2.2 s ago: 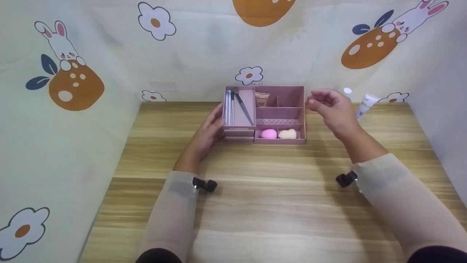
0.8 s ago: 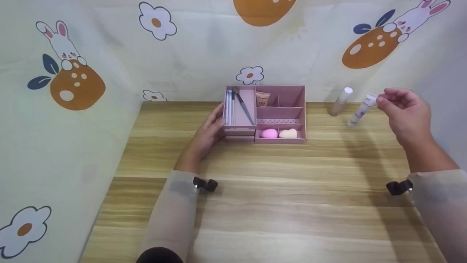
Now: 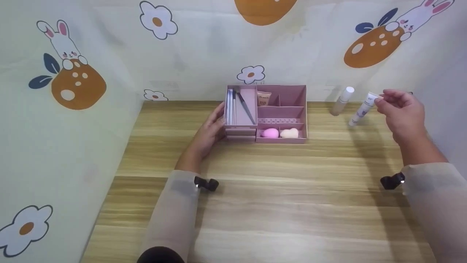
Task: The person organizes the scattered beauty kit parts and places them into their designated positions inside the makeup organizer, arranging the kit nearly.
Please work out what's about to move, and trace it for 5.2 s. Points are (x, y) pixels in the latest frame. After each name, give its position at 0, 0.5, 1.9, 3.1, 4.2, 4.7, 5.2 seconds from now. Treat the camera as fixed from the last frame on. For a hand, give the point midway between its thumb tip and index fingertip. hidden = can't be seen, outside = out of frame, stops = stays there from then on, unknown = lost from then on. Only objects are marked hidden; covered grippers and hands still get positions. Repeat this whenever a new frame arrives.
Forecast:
white cosmetic tube: (363, 109) (364, 109) (338, 101) (288, 88) (276, 96) stops
right hand: (375, 98) (369, 103) (345, 93) (293, 79) (276, 92) (275, 92) (285, 90)

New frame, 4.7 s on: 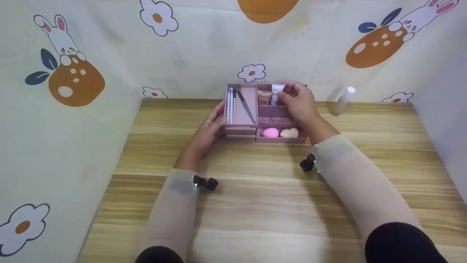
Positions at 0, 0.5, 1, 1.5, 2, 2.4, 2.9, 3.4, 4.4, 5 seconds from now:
beige bottle with white cap: (344, 101) (344, 101) (344, 101) (344, 101) (344, 101) (344, 101) (345, 101) (345, 101) (327, 93) (307, 89)
right hand: (276, 92) (286, 89) (317, 95) (342, 99) (353, 100) (349, 97) (343, 97) (344, 96) (324, 86) (305, 82)

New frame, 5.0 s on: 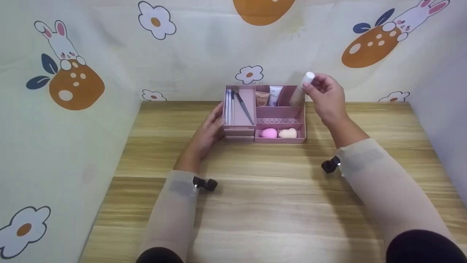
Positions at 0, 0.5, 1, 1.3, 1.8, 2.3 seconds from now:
beige bottle with white cap: (301, 89) (293, 89) (293, 92) (292, 94) (290, 97) (290, 98)
right hand: (302, 83) (294, 82) (293, 85) (292, 87) (289, 94) (287, 98)

